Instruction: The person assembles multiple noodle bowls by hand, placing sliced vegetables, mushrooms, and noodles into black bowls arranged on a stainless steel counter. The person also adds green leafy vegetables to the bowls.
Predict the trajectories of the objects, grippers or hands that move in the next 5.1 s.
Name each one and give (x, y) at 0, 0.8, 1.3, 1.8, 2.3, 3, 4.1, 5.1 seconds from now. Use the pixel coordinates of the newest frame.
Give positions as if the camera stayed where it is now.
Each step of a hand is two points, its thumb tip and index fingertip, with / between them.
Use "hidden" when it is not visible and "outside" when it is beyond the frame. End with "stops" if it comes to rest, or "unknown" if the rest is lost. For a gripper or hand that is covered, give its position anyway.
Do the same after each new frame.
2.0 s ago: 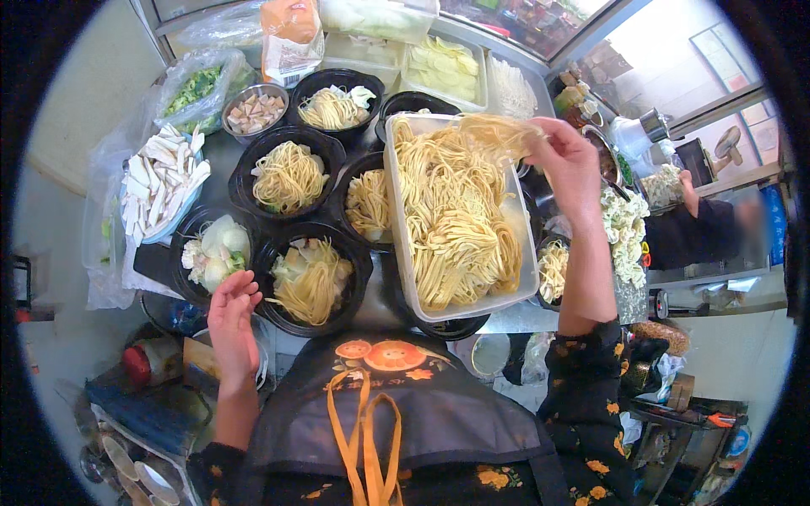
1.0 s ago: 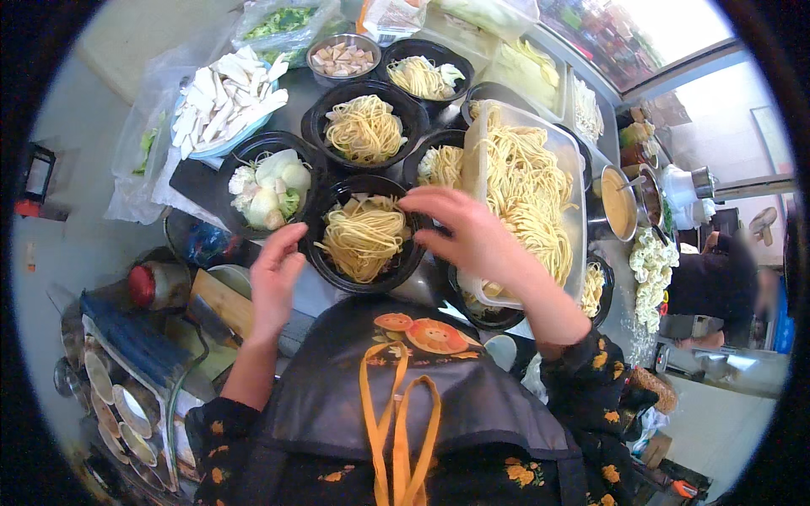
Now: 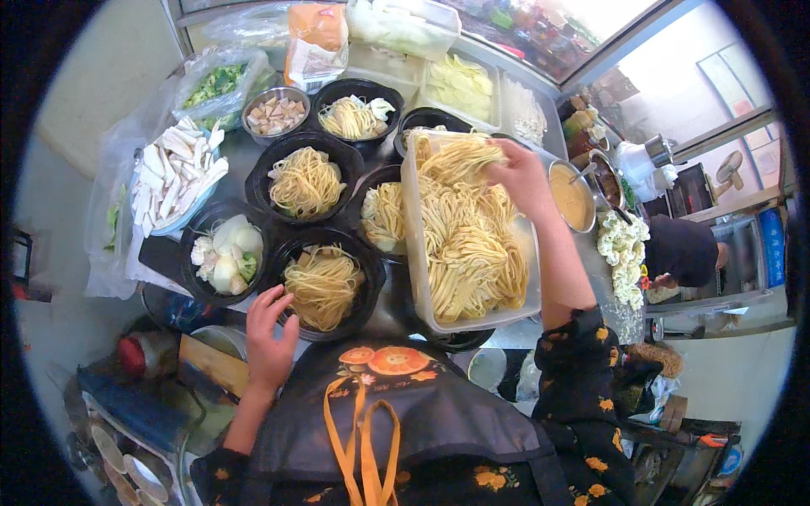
clear plastic tub of noodles: (471, 230) (471, 230) (471, 230) (471, 230) (471, 230) (471, 230) (476, 227) (525, 121)
handful of yellow noodles: (458, 158) (372, 73) (220, 243) (243, 237) (225, 245) stops
small bundle of yellow noodles: hidden hidden hidden hidden (503, 256) (495, 241) hidden hidden
left hand: (293, 320)/(289, 298) (277, 327)/(272, 307) (223, 335)/(212, 317) (249, 271)/(247, 246) (272, 266)/(272, 252) (485, 261)/(484, 231) (445, 284)/(443, 265) (425, 213)/(421, 191)
right hand: (485, 168)/(479, 148) (407, 69)/(392, 50) (234, 243)/(213, 218) (396, 203)/(390, 186) (518, 267)/(519, 247) (507, 257)/(512, 227) (512, 284)/(507, 271) (554, 175)/(555, 153)

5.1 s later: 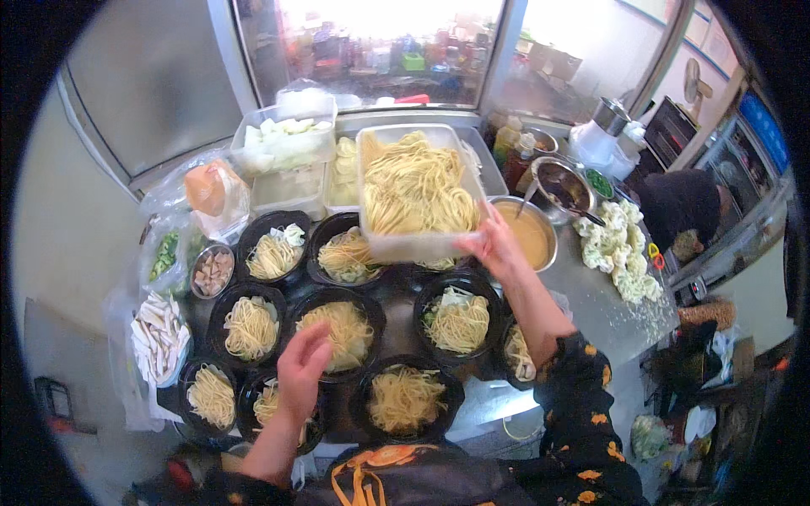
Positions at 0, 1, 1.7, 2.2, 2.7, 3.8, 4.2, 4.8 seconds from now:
clear plastic tub of noodles: (418, 190) (421, 148) stops
steel colander of seaweed: hidden outside outside outside outside (249, 455) (221, 415) (222, 384)
handful of seaweed strips: hidden hidden hidden hidden hidden (175, 440) (99, 335) (160, 153)
left hand: (323, 344)/(320, 322) outside outside outside outside (271, 494)/(273, 499) (240, 462)/(239, 466) (234, 437)/(230, 441)
right hand: (478, 229)/(478, 200) (433, 225)/(423, 219) (360, 504)/(364, 500) (380, 504)/(387, 500) outside (159, 412)/(133, 407) (44, 268)/(40, 255) (112, 17)/(116, 14)

